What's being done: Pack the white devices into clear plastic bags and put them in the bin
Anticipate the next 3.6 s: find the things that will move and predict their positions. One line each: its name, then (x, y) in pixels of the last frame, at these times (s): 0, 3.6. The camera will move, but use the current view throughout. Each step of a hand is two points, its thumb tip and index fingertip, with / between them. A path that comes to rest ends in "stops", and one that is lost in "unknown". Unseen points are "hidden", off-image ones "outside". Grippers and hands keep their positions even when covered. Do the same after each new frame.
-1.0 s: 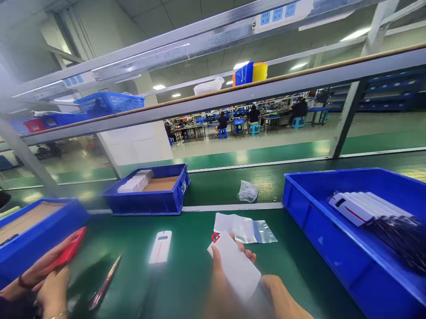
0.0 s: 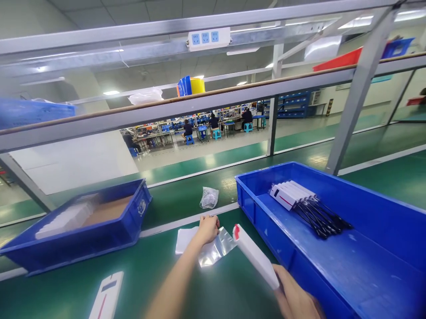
clear plastic bag: (216, 248) (283, 200)

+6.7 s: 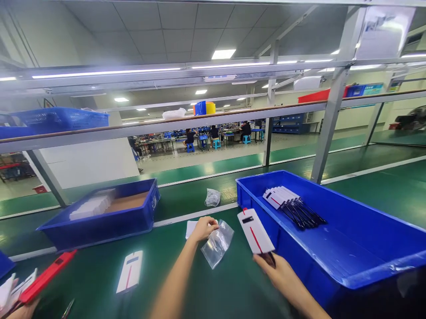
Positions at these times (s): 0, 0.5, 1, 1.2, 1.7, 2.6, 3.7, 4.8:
white device with red stripe: (255, 231) (227, 206) (222, 196) (205, 203) (204, 215) (203, 216) (202, 217) (207, 217)
clear plastic bag: (218, 244) (212, 239) (206, 237) (207, 242) (208, 248) stops
left hand: (220, 226)/(218, 227) (206, 217)/(207, 223) (191, 217)/(191, 224) (196, 228)/(196, 238) (202, 233)/(202, 241) (200, 235)/(200, 245) (195, 230)/(198, 242) (197, 233)/(195, 243)
right hand: (252, 252)/(256, 262) (218, 219)/(219, 218) (214, 208)/(213, 218) (202, 221)/(206, 227) (202, 231)/(203, 238) (202, 229)/(206, 242) (201, 233)/(201, 241) (202, 237)/(208, 242)

